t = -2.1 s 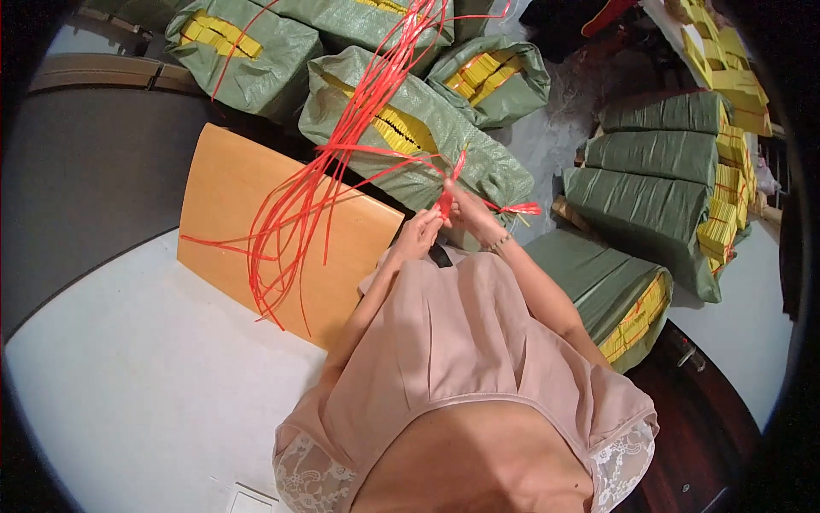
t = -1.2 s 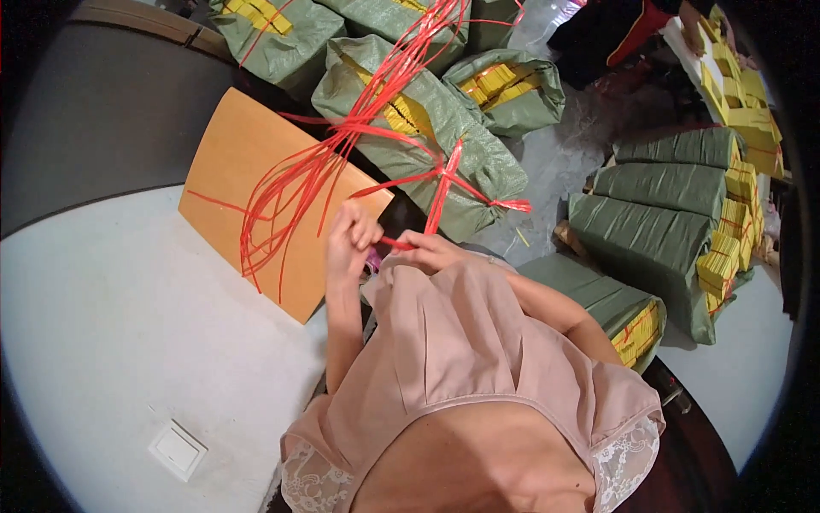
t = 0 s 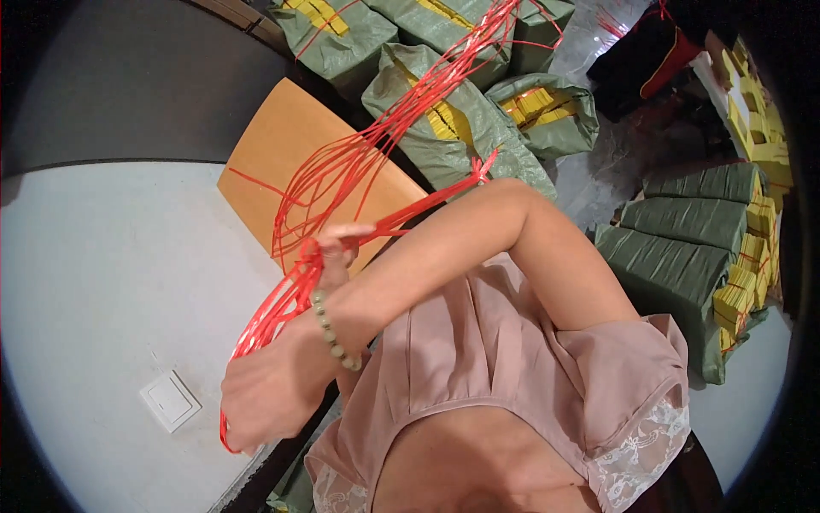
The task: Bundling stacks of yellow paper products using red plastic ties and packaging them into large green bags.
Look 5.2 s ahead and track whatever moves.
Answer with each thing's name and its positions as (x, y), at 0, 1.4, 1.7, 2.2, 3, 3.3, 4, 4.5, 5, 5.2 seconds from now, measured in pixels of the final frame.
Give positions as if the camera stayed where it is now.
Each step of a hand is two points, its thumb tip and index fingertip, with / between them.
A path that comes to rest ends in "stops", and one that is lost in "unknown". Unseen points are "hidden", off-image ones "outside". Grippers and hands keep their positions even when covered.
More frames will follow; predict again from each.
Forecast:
bunch of red plastic ties: (359, 151) (360, 140) (361, 138) (360, 147) (360, 143) (361, 141) (365, 137) (370, 134) (373, 127) (369, 133)
left hand: (304, 235)/(336, 250) (364, 203)/(375, 193) (438, 176)/(451, 181) (466, 183)/(471, 194) (466, 178)/(465, 194) (467, 174)/(465, 188) (465, 166)/(455, 161) (472, 169)/(468, 173) (442, 163)/(451, 173) (413, 163)/(427, 175)
right hand: (248, 444)/(254, 422) (441, 184)/(446, 192) (450, 193)/(452, 191) (480, 190)/(486, 194) (485, 158)/(498, 166) (494, 158)/(499, 167) (496, 154)/(493, 160) (499, 146)/(497, 157) (496, 158)/(495, 168) (489, 163)/(494, 175)

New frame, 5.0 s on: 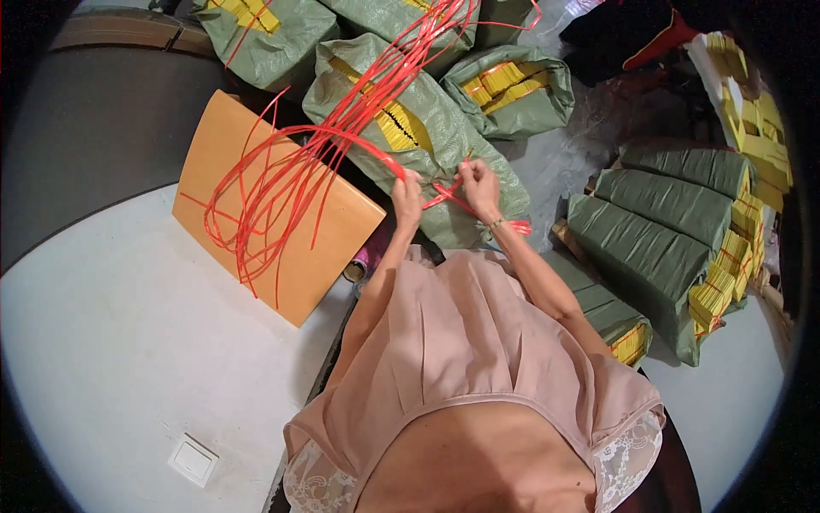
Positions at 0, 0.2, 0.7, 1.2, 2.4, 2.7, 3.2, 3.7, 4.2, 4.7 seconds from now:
bunch of red plastic ties: (323, 139) (318, 148) (323, 135) (319, 137) (236, 107) (251, 99) (261, 91) (262, 90) (268, 81) (269, 83)
left hand: (403, 173)/(413, 180) (370, 179)/(387, 189) (368, 132)/(382, 143) (339, 95)/(355, 104) (278, 50)/(262, 43) (298, 79)/(282, 56) (353, 142)/(366, 143) (349, 139)/(363, 144) (359, 116)/(373, 122) (365, 113)/(378, 120)
right hand: (463, 163)/(463, 172) (456, 168)/(461, 178) (455, 200)/(462, 192) (362, 136)/(370, 143) (334, 152)/(346, 163) (333, 134)/(344, 147) (325, 121)/(337, 127) (382, 136)/(394, 132) (364, 108)/(375, 108) (370, 99)/(383, 109)

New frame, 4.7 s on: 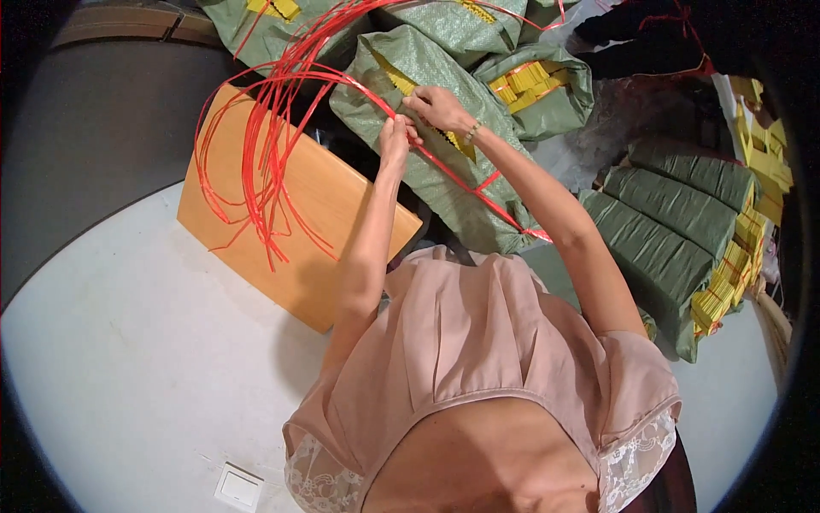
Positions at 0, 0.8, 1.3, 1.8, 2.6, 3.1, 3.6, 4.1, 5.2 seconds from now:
left hand: (398, 114)/(410, 122) (389, 141)/(400, 144) (391, 134)/(403, 136) (398, 137)/(403, 138) (398, 137)/(405, 141) (392, 135)/(402, 137) (387, 133)/(400, 136) stops
right hand: (405, 100)/(418, 110) (421, 121)/(430, 123) (417, 119)/(428, 124) (417, 122)/(429, 125) (416, 120)/(430, 126) (412, 122)/(423, 126) (417, 119)/(428, 120) (515, 205)/(516, 198) (502, 207)/(500, 171)

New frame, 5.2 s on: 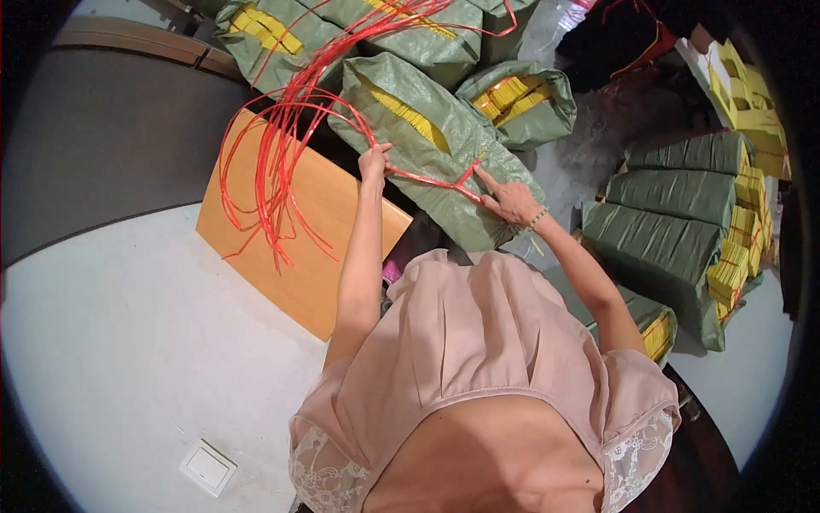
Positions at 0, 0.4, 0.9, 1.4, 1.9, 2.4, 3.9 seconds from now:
right hand: (487, 200)/(480, 167) (455, 147)/(448, 122) (439, 121)/(428, 104) (403, 109)/(392, 91) (401, 132)/(412, 126) (397, 138)/(404, 133) (389, 137)/(404, 142)

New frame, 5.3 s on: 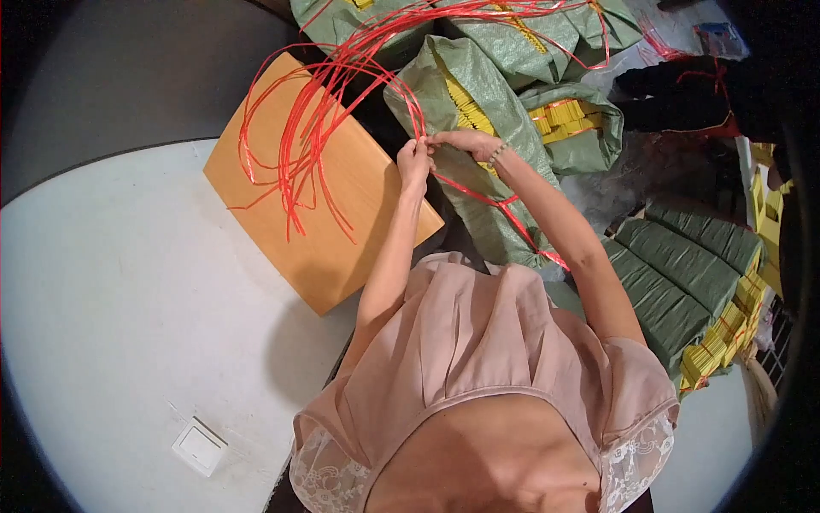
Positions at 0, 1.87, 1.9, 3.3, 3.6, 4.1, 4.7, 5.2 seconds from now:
bunch of red plastic ties: (336, 69) (324, 85) (324, 85) (320, 92) (317, 95) (320, 92) stops
right hand: (430, 141)/(430, 150) (446, 151)/(445, 146) (445, 149)/(445, 148) (442, 148)/(449, 150) (446, 146)/(452, 139) (445, 148)/(450, 144) stops

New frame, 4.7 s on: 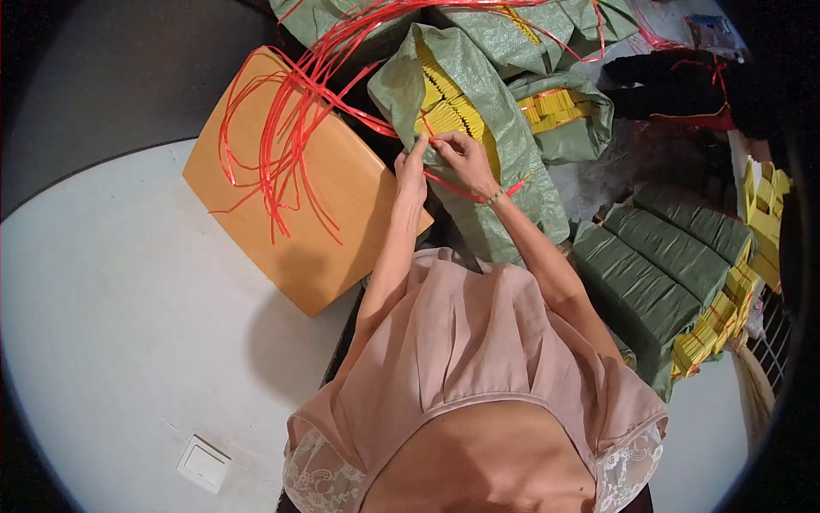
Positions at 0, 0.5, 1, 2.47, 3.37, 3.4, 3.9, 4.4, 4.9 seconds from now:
bunch of red plastic ties: (307, 82) (309, 83) (308, 84) (305, 88) (303, 92) (304, 91) (312, 90) (336, 66) (327, 80)
left hand: (420, 136)/(424, 133) (423, 142)/(425, 137) (424, 143)/(424, 138) (422, 135)/(429, 139) (420, 130)/(420, 137) (416, 129)/(415, 135) (445, 133)/(453, 128) (399, 261)/(399, 250) (426, 311)/(425, 301)
right hand: (441, 143)/(437, 141) (439, 145)/(439, 144) (439, 140)/(438, 143) (439, 138)/(441, 133) (483, 90)/(466, 94) (484, 92)/(467, 97) (532, 93)/(524, 98) (555, 89)/(540, 80) (467, 72)/(465, 69)

